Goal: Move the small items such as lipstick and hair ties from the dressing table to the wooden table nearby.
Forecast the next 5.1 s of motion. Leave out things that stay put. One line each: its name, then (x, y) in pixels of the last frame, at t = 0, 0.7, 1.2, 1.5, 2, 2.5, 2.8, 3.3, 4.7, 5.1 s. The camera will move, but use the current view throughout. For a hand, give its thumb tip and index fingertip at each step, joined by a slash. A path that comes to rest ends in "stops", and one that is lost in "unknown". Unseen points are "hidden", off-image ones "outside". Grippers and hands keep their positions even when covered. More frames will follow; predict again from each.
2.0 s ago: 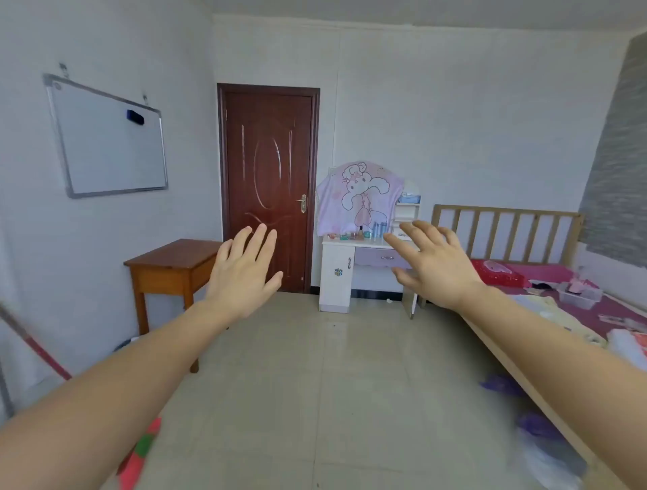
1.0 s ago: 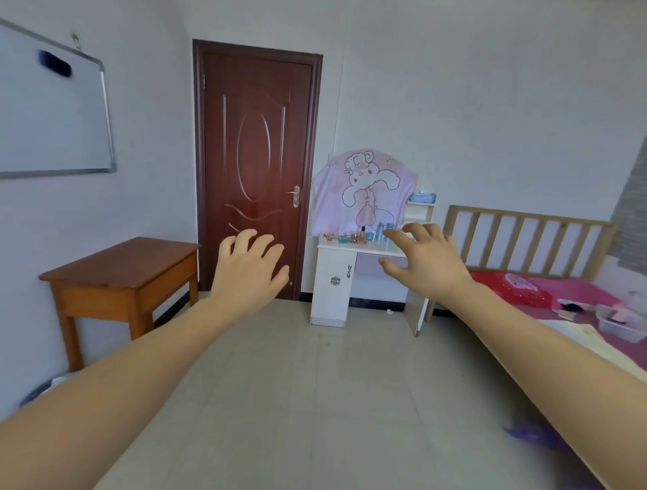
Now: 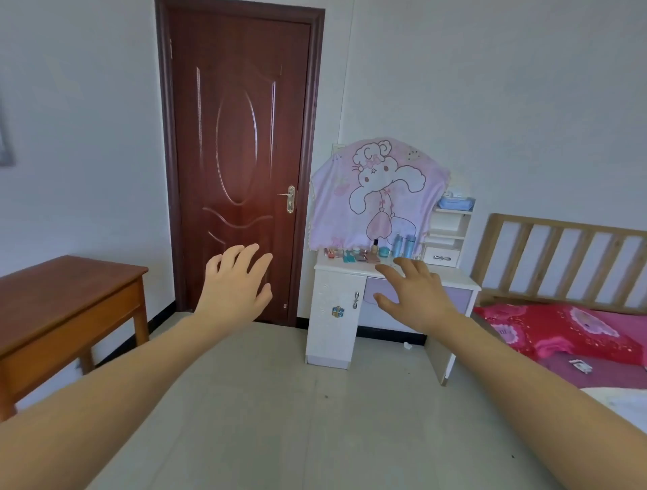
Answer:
gold cosmetic tube: hidden hidden hidden hidden (331, 252) (331, 252) (331, 252) (331, 252) (341, 244) (342, 243)
left hand: (264, 286)/(257, 274) (313, 237)/(308, 235) (320, 233)/(317, 224) (311, 224)/(308, 218) (326, 233)/(323, 231) (323, 253)/(320, 251) (322, 249)/(319, 248) (321, 250)/(319, 250) (328, 252)/(325, 253) (329, 251)/(327, 253)
right hand: (374, 291)/(376, 260) (375, 243)/(377, 227) (358, 240)/(358, 233) (346, 229)/(347, 224) (352, 239)/(352, 238) (351, 251)/(351, 250) (344, 249)/(345, 249) (338, 249)/(338, 250) (340, 245)/(342, 242) (341, 244)/(342, 242)

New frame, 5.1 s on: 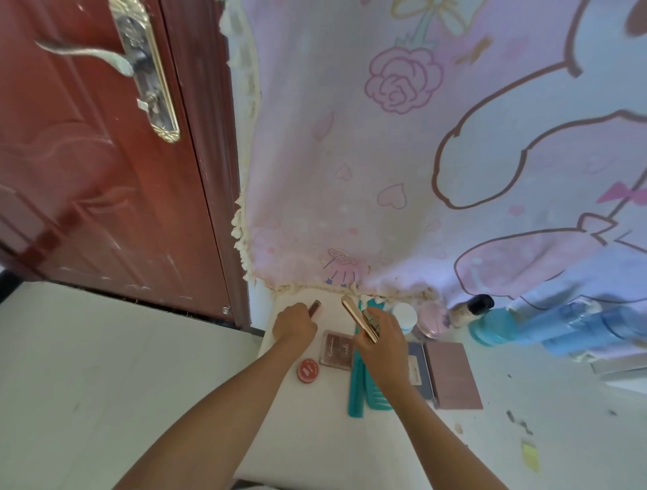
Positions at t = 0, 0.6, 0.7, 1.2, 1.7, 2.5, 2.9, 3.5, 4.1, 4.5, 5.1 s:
brown and pink lipstick tubes: (312, 311) (238, 334) (192, 361) hidden hidden hidden hidden hidden hidden hidden hidden
gold cosmetic tube: (359, 317) (281, 310) (243, 328) outside hidden hidden hidden hidden hidden hidden hidden
pale green scrunchie: (371, 320) (294, 308) (256, 322) outside hidden hidden hidden hidden hidden hidden hidden
left hand: (308, 320)/(303, 314) (243, 324)/(239, 337) (198, 353)/(199, 368) unknown
right hand: (355, 330)/(361, 312) (290, 324)/(286, 301) (255, 343)/(244, 319) outside unknown

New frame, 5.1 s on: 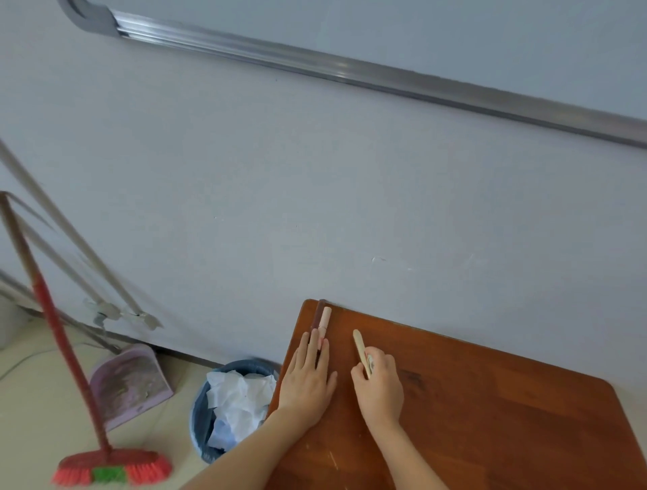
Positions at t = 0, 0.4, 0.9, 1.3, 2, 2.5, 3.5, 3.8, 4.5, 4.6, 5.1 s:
gold cosmetic tube: (362, 353) (331, 334) stops
pale green scrunchie: (370, 361) (356, 330) (350, 325) stops
left hand: (337, 376)/(326, 355) (319, 374)/(315, 348) (316, 373)/(315, 347) (314, 375)/(313, 352) (322, 373)/(322, 341) outside unknown
right hand: (357, 363)/(363, 350) (345, 343)/(347, 321) (347, 359)/(342, 334) (341, 359)/(344, 344) (374, 398)/(387, 367) outside unknown

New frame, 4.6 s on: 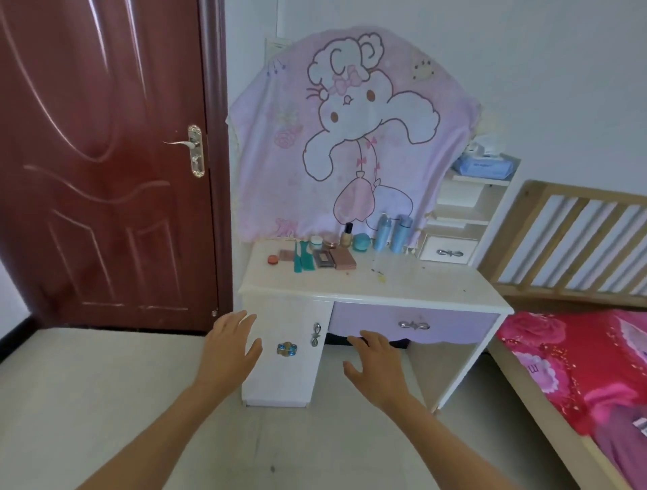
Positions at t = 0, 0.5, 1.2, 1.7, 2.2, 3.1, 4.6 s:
small round red cosmetic pot: (273, 260) (273, 260) (273, 260) (273, 261) (259, 262) (151, 357) hidden
small square makeup compact: (286, 256) (286, 256) (286, 256) (285, 254) (273, 254) (170, 317) outside
left hand: (260, 346)/(250, 336) (234, 284)/(228, 270) (265, 262)/(258, 254) (277, 263)/(268, 251) (268, 276)/(262, 264) (156, 350)/(128, 349) unknown
right hand: (341, 377)/(345, 362) (293, 293)/(295, 280) (293, 272)/(295, 264) (287, 261)/(284, 252) (275, 256)/(269, 247) (180, 318)/(153, 315) unknown

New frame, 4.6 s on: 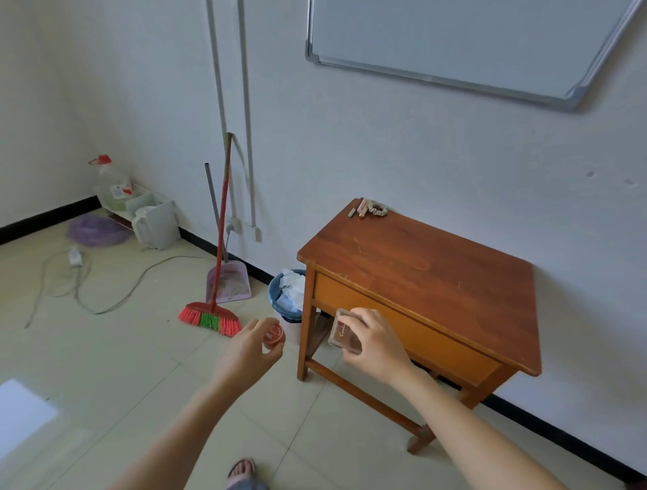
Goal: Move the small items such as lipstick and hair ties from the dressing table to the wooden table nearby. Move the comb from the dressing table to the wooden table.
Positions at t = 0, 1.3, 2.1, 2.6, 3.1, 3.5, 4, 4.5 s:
small round red cosmetic pot: (273, 334) (358, 228) (372, 219) (373, 219) (373, 219) (373, 219) hidden hidden
small square makeup compact: (345, 331) (384, 239) (382, 231) (362, 232) (368, 235) (368, 235) (368, 235) hidden
left hand: (283, 340)/(281, 321) (363, 226)/(364, 215) (369, 228)/(371, 217) (348, 222)/(341, 239) (344, 235)/(341, 241) (336, 249)/(343, 256) (271, 349)/(291, 363) outside
right hand: (343, 347)/(339, 314) (379, 243)/(383, 228) (378, 243)/(381, 229) (362, 245)/(361, 231) (372, 241)/(378, 231) (357, 273)/(379, 269) (219, 411)/(241, 436) outside

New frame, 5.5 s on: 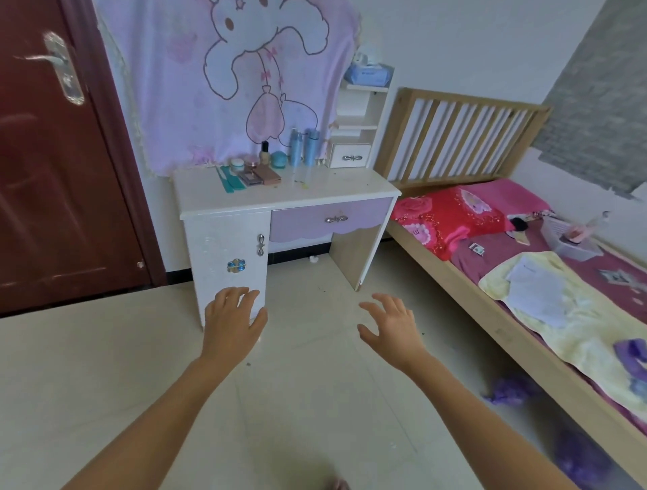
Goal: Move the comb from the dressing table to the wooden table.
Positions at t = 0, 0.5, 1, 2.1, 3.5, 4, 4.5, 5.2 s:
teal rat-tail comb: (224, 180) (224, 180) (224, 180) (224, 180) (199, 188) (196, 185) (156, 175) (147, 209)
teal wide-tooth comb: (234, 179) (234, 179) (234, 179) (234, 179) (222, 186) (220, 187) (188, 163) (136, 178)
left hand: (262, 310)/(255, 309) (305, 244)/(295, 242) (242, 244)/(232, 243) (235, 194)/(226, 193) (197, 193)/(190, 189) (205, 189)/(197, 192) (174, 179)/(162, 183) (176, 218)/(172, 223)
right hand: (358, 318)/(359, 294) (367, 259)/(365, 247) (332, 235)/(329, 228) (253, 187)/(246, 183) (236, 205)/(230, 195) (233, 188)/(229, 179) (204, 161)/(195, 151) (168, 179)/(151, 168)

